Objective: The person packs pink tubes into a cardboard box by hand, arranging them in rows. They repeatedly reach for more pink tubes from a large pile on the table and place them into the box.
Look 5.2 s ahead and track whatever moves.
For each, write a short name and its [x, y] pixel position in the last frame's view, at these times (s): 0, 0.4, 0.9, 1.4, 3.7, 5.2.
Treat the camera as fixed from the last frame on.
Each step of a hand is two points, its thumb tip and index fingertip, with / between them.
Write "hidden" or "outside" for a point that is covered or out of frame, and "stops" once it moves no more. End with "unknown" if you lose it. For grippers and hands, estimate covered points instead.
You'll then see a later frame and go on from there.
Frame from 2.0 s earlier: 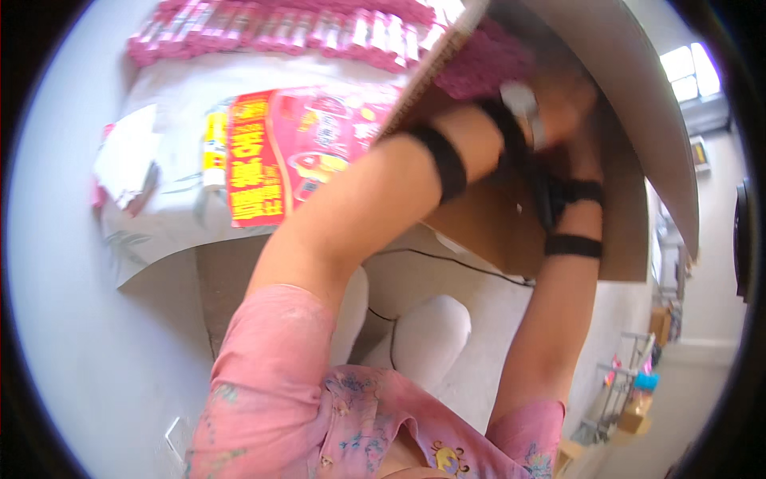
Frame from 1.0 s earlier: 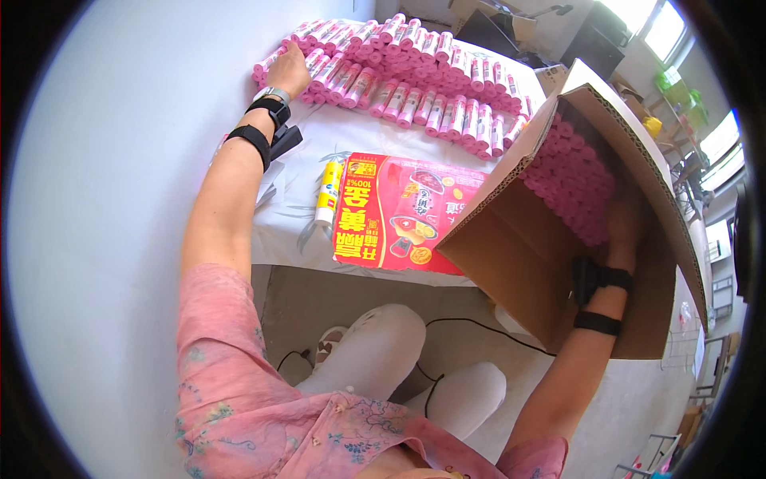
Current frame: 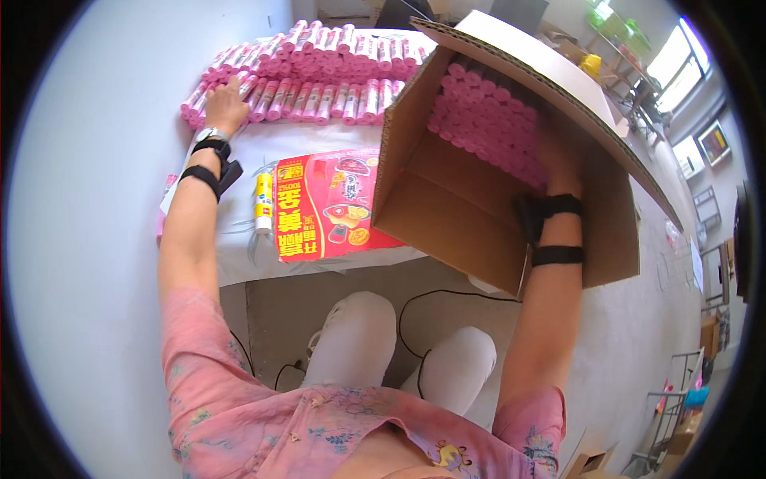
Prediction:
bunch of pink tubes: [237, 89] [255, 123] [519, 131] [528, 102] hidden hidden
left hand: [239, 100]/[236, 86] [206, 157]/[205, 128] [504, 141]/[499, 117] [527, 104]/[529, 94] [486, 87]/[484, 74] [226, 103]/[220, 95]
right hand: [544, 117]/[549, 113] [544, 112]/[549, 104] [542, 99]/[553, 91] [533, 103]/[547, 102] [487, 98]/[498, 87] [521, 117]/[537, 112]

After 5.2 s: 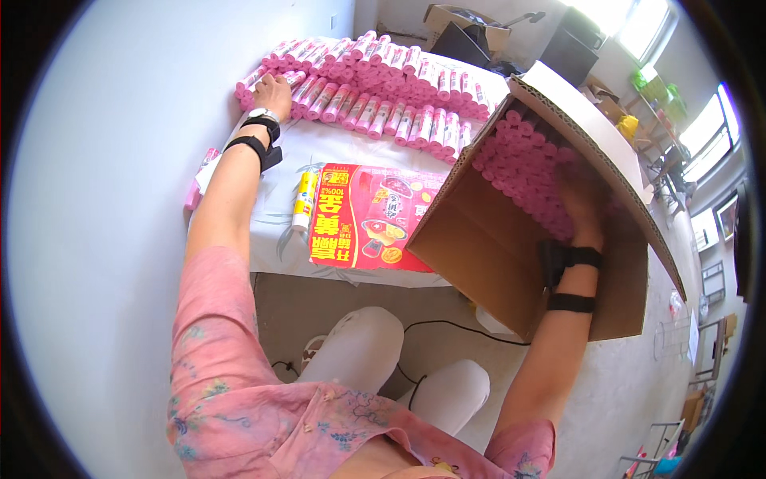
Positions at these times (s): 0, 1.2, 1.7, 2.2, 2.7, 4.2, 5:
pink tube with white label: [281, 84] [531, 156] [547, 142] hidden hidden hidden hidden
left hand: [280, 91]/[275, 81] [495, 182]/[517, 146] [525, 159]/[539, 132] [562, 146]/[568, 121] [562, 149]/[575, 122] [557, 130]/[555, 109] [553, 204]/[561, 180]
right hand: [560, 169]/[574, 167] [552, 157]/[563, 144] [556, 154]/[573, 136] [569, 158]/[581, 144] [567, 150]/[575, 145] [567, 145]/[569, 139] [561, 154]/[568, 150]

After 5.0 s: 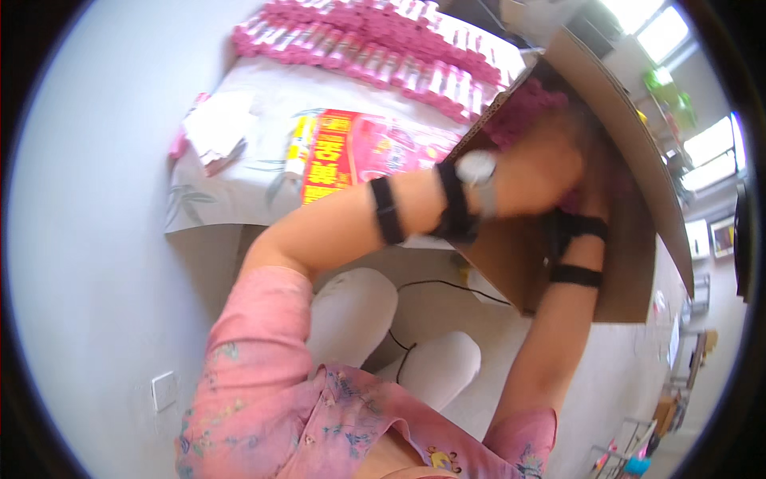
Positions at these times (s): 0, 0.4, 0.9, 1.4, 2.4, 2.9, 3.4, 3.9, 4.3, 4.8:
pair of pink tubes: hidden hidden [254, 27] [255, 16] [492, 193] [489, 190] [494, 191] [496, 195] [501, 179] [522, 171]
left hand: [564, 173]/[573, 149] [259, 32]/[264, 20] [253, 31]/[253, 29] [249, 17]/[252, 6] [474, 211]/[500, 181] [471, 212]/[482, 163] [473, 210]/[485, 162] [475, 215]/[485, 193] [483, 198]/[491, 177] [499, 195]/[514, 175]
right hand: [571, 124]/[578, 122] [579, 123]/[584, 122] [584, 143]/[591, 141] [583, 146]/[587, 126] [582, 110]/[588, 109] [570, 115]/[584, 107] [560, 114]/[573, 116] [572, 116]/[587, 106] [573, 114]/[591, 106] [562, 95]/[574, 89]

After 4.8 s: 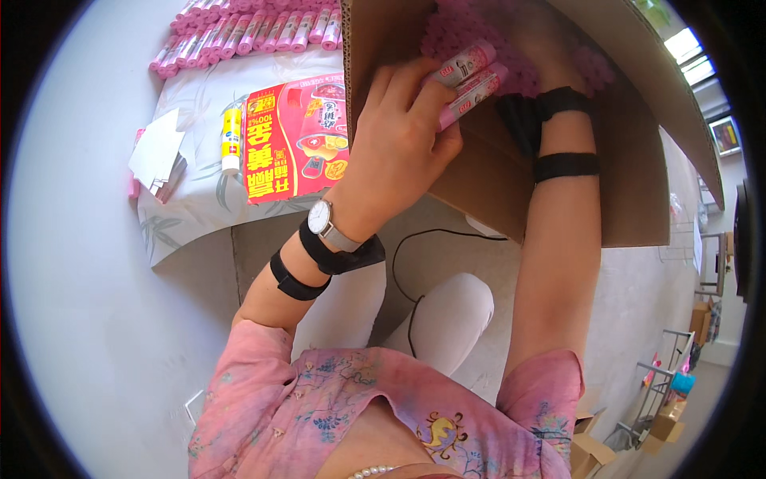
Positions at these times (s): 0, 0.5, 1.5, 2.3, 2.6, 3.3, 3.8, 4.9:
pair of pink tubes: [462, 85] [471, 25] hidden hidden hidden hidden hidden hidden
left hand: [445, 120]/[451, 91] [464, 60]/[473, 16] outside outside outside outside outside [475, 66]/[467, 37]
right hand: outside outside outside outside outside [561, 19]/[571, 18] [543, 8]/[559, 9] [477, 175]/[486, 160]

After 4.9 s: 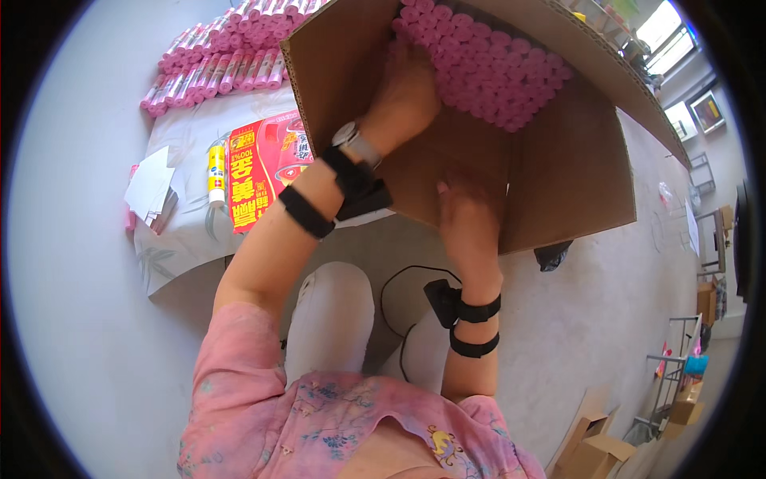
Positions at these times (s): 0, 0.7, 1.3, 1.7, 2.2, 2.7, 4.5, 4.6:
open cardboard box: [464, 108] [448, 109] [447, 112] [445, 110] [444, 111] [446, 111] stops
left hand: [429, 83]/[419, 56] [447, 157]/[445, 153] [481, 157]/[481, 123] [487, 154]/[492, 121] [495, 152]/[503, 116] [505, 145]/[511, 103] [521, 114]/[527, 84] [525, 112]/[533, 86]
right hand: [443, 188]/[452, 172] [429, 200]/[439, 181] stops

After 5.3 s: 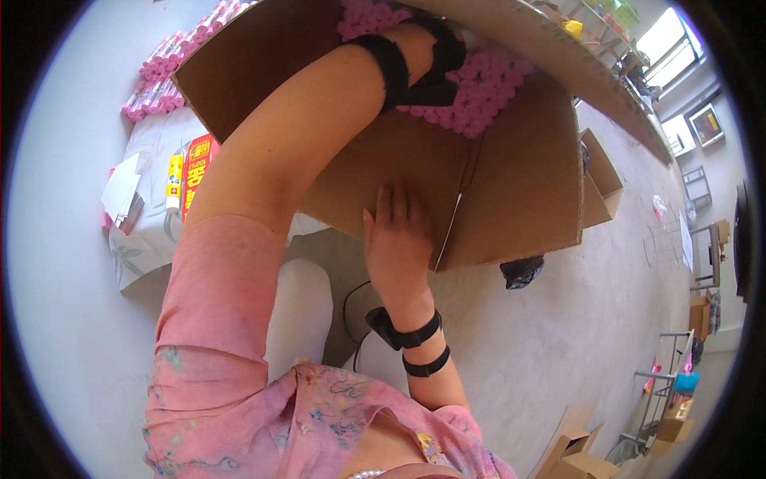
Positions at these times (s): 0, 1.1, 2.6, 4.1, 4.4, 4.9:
left hand: [464, 22]/[467, 4] [502, 38]/[504, 20] [427, 118]/[436, 120] [412, 66]/[431, 73] [410, 52]/[431, 56] [378, 93]/[381, 100]

